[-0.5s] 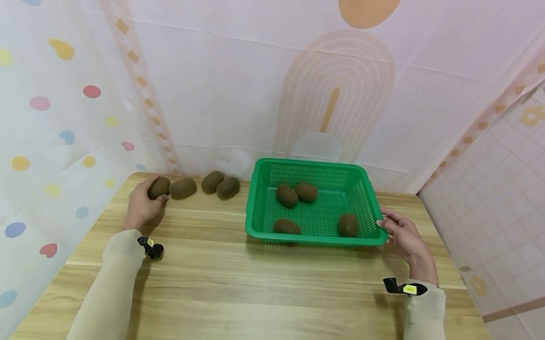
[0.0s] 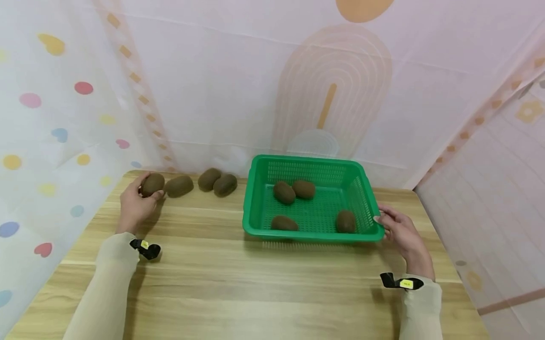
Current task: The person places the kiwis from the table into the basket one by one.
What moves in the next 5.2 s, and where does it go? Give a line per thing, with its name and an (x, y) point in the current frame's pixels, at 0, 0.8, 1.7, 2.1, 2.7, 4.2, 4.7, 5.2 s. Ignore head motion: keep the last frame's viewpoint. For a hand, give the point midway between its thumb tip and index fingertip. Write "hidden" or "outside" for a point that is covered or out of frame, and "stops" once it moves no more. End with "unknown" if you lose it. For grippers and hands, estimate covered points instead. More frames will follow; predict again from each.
brown kiwi: (152, 184) (167, 180) (190, 180) (202, 181) (222, 180) (260, 183) (268, 218) (268, 218)
left hand: (146, 180) (159, 175) (182, 176) (195, 177) (214, 178) (252, 182) (244, 176) (227, 172)

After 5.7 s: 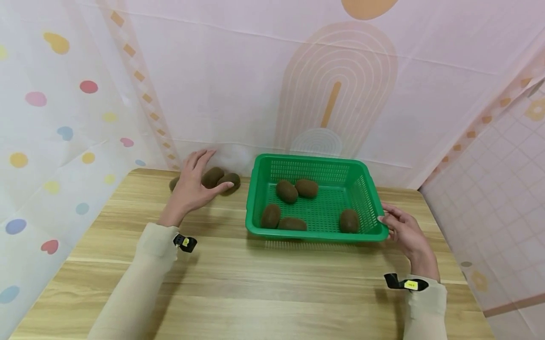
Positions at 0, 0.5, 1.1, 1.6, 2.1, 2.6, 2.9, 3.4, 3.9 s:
brown kiwi: (175, 184) (175, 184) (175, 184) (182, 182) (183, 182) (183, 182) (183, 181) (187, 176) (197, 172)
left hand: (212, 168) (196, 167) (180, 171) (175, 175) (175, 180) (175, 179) (175, 178) (178, 174) (190, 170)

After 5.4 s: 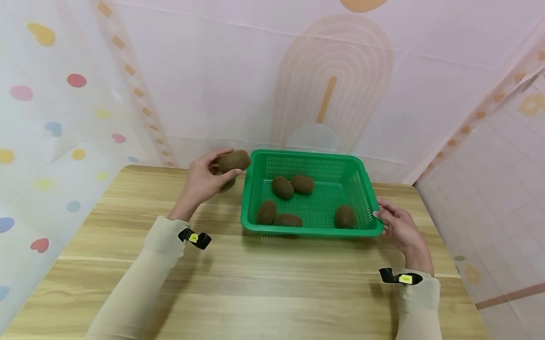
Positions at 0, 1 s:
brown kiwi: (234, 161) (261, 169)
left hand: (226, 161) (249, 165)

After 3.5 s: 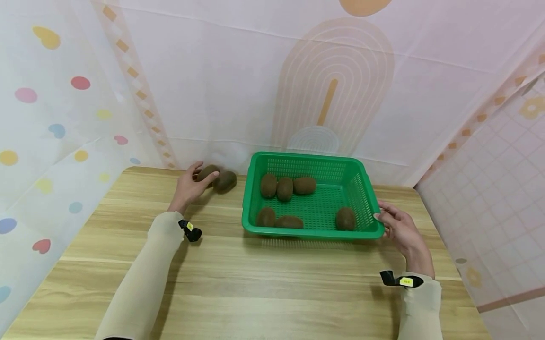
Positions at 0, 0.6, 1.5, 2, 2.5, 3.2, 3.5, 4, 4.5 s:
brown kiwi: (208, 175) (208, 175) (206, 171) (213, 170) (218, 168) (232, 167) (239, 167) (252, 169) (266, 172)
left hand: (198, 166) (198, 171) (197, 167) (202, 166) (208, 165) (221, 164) (229, 165) (243, 168) (254, 172)

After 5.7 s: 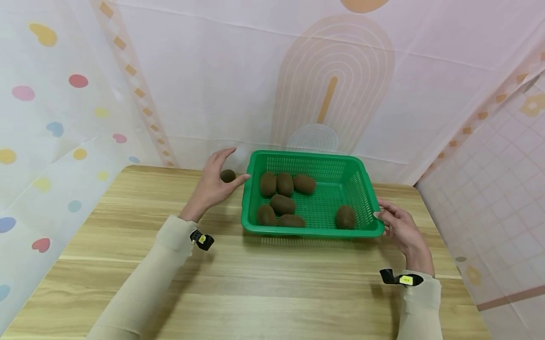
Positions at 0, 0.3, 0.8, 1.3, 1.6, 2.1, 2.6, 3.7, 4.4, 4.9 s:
brown kiwi: (227, 177) (227, 177) (227, 177) (224, 178) (223, 178) (223, 178) (224, 176) (235, 166) (253, 168) (265, 177)

